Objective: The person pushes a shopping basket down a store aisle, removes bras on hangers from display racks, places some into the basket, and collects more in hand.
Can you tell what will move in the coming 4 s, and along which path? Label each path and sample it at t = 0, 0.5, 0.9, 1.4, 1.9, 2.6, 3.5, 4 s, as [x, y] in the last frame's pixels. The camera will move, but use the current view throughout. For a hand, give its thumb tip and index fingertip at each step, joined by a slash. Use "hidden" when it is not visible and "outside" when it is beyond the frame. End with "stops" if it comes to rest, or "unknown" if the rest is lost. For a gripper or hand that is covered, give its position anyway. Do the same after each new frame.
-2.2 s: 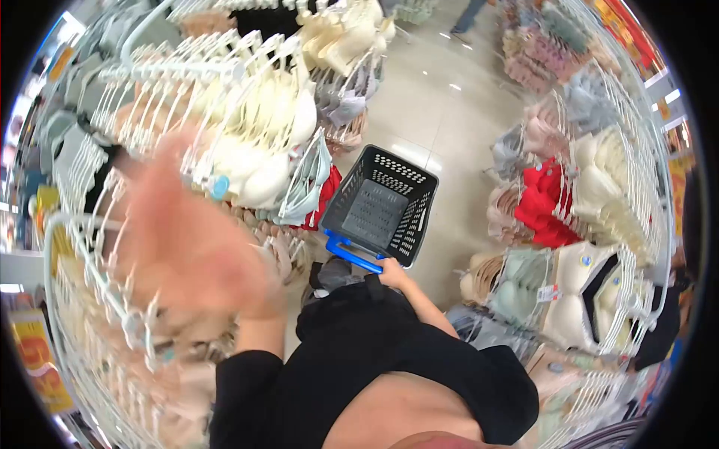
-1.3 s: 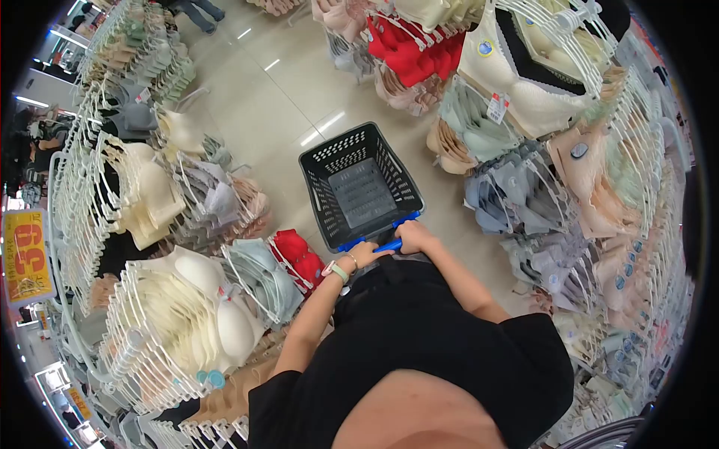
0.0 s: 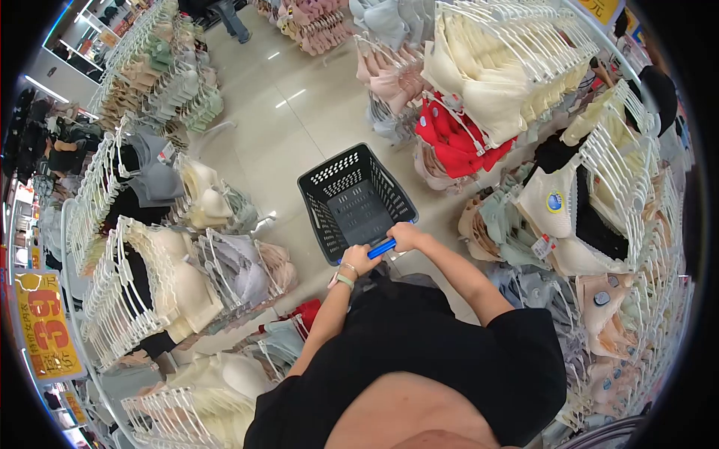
black shopping basket with blue handle: [356, 202] [351, 192] [351, 192] [351, 192] [351, 192] [351, 192] [351, 192] [354, 185]
left hand: [380, 255]/[366, 255] [300, 299]/[332, 277] [233, 298]/[254, 310] [241, 351]/[265, 357] [377, 262]/[373, 249] [410, 253]/[395, 239] [442, 223]/[431, 219] [414, 209]/[404, 199]
right hand: [397, 246]/[395, 242] [516, 342]/[486, 349] [589, 308]/[561, 317] [592, 277]/[562, 305] [400, 257]/[403, 254] [432, 222]/[431, 221] unknown

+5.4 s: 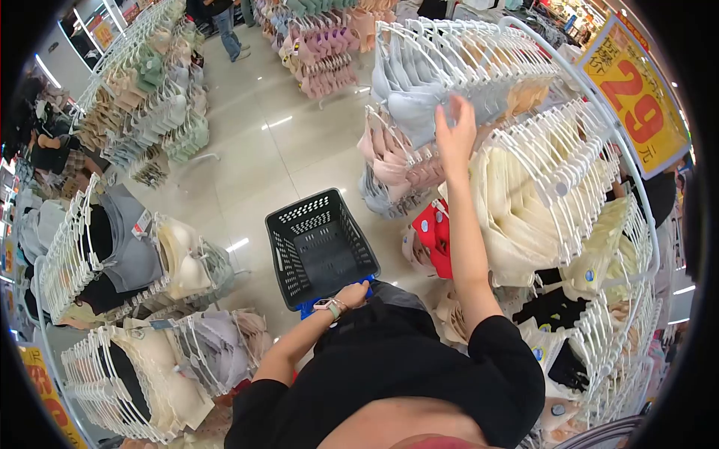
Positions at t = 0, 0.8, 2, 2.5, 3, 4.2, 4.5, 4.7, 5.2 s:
black shopping basket with blue handle: [321, 247] [312, 240] [306, 290] [292, 318] [284, 326] [276, 303] stops
pale blue-grey bra on a white hanger: [413, 111] [340, 168] [307, 298] [306, 302] [296, 316] [261, 281] [284, 269] [292, 266] [285, 267]
left hand: [364, 296]/[364, 287] [360, 286]/[356, 284] [354, 333]/[355, 335] [342, 358]/[342, 358] [333, 377]/[330, 376] [344, 369]/[344, 370] [345, 370]/[343, 370] [347, 369]/[342, 369] [343, 365]/[341, 368]
right hand: [443, 107]/[455, 95] [371, 171]/[378, 173] [312, 286]/[320, 284] [324, 296]/[329, 293] [306, 307]/[308, 303] [259, 271]/[264, 270] [295, 257]/[299, 256] [305, 258]/[308, 256] [298, 255]/[302, 254]

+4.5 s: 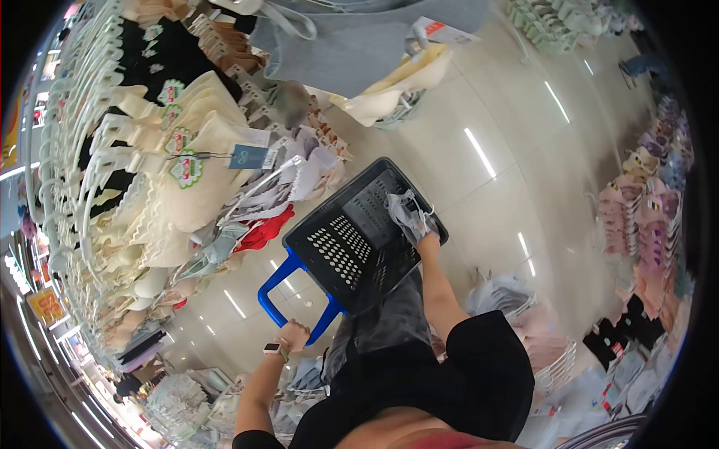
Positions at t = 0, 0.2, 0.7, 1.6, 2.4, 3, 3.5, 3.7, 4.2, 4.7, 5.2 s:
black shopping basket with blue handle: [364, 236] [365, 236] [366, 236] [363, 242] [349, 254] [340, 258] [324, 283] [346, 245] [363, 227] stops
cream lace bra on a white hanger: [193, 191] [193, 191] [193, 191] [193, 191] [193, 191] [203, 175] [361, 220] [362, 228] [376, 202] [398, 207] [400, 210]
left hand: [300, 340]/[299, 337] [301, 342]/[300, 336] [304, 338]/[302, 336] [301, 340]/[302, 334] [330, 321]/[316, 314] [316, 309]/[314, 309] [270, 292]/[243, 286] [275, 282]/[253, 280] [273, 283]/[255, 277] [269, 280]/[252, 272] [270, 281]/[253, 272]
right hand: [425, 232]/[426, 234] [424, 238]/[426, 239] [427, 230]/[428, 232] [431, 229]/[435, 228] [174, 265]/[160, 249] [89, 273]/[88, 261] [360, 275]/[364, 271] [367, 260]/[368, 259] [387, 213]/[387, 212] [418, 217]/[416, 218] [420, 224]/[419, 226]

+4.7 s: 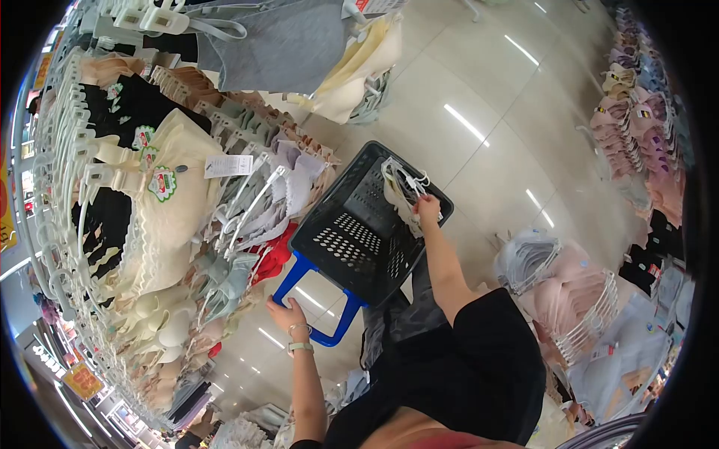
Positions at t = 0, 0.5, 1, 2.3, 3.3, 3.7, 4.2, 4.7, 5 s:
black shopping basket with blue handle: [368, 222] [368, 222] [368, 223] [368, 220] [345, 267] [340, 278] [323, 290] [309, 331] [305, 338]
cream lace bra on a white hanger: [400, 196] [404, 199] [404, 201] [275, 327] stops
left hand: [289, 299]/[270, 295] [290, 299]/[271, 295] [289, 300]/[271, 296] [283, 296]/[274, 294] [282, 333]/[266, 326] [299, 367]/[294, 364] [304, 386]/[304, 386] [326, 412]/[327, 411] [331, 406]/[336, 406]
right hand: [419, 197]/[418, 198] [424, 204]/[423, 206] [427, 197]/[429, 197] [434, 241]/[437, 237] [309, 361]/[316, 358] [311, 382]/[315, 380] [320, 400]/[325, 395] [345, 418]/[345, 410] [350, 411]/[347, 402]

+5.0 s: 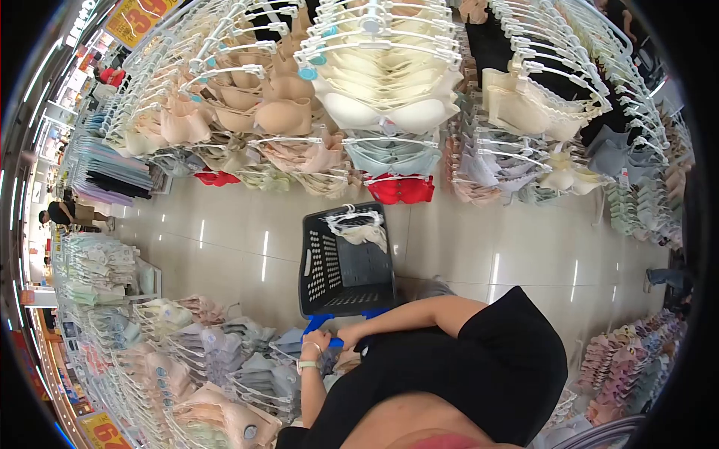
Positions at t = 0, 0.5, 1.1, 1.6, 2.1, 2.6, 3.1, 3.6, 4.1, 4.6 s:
black shopping basket with blue handle: [346, 260] [360, 253] [353, 257] stops
left hand: [328, 333]/[325, 338] [402, 304]/[396, 312] [434, 303]/[430, 307] [442, 292]/[440, 298] [471, 302]/[469, 307] [497, 307]/[487, 302] [475, 304]/[478, 299] [492, 318]/[492, 327] [489, 330]/[488, 335] [516, 327]/[505, 335]
right hand: [345, 353]/[345, 344] [435, 284]/[429, 278] [514, 256]/[518, 261] [500, 239]/[505, 239] [511, 241]/[512, 246] [540, 229]/[536, 226] [507, 274]/[505, 274] [490, 302]/[481, 300] [476, 303]/[468, 305] [480, 305]/[475, 301]

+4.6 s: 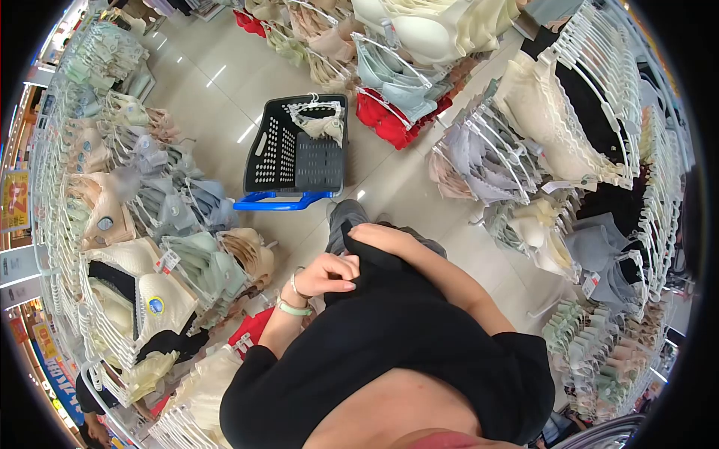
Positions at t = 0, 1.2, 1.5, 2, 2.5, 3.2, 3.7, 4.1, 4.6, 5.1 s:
left hand: [356, 287]/[340, 287] [357, 257]/[347, 261] [353, 223]/[353, 231] [308, 239]/[299, 240] [280, 278]/[277, 280] [284, 270]/[281, 268] [278, 282]/[275, 279] [313, 207]/[311, 182] [310, 205]/[308, 197] [311, 207]/[309, 201]
right hand: [355, 250]/[355, 244] [403, 233]/[401, 229] [396, 243]/[403, 243] [439, 254]/[446, 251] [403, 310]/[404, 311] [418, 248]/[421, 249] [407, 317]/[410, 317] [411, 319]/[412, 319] [565, 229]/[572, 221] unknown

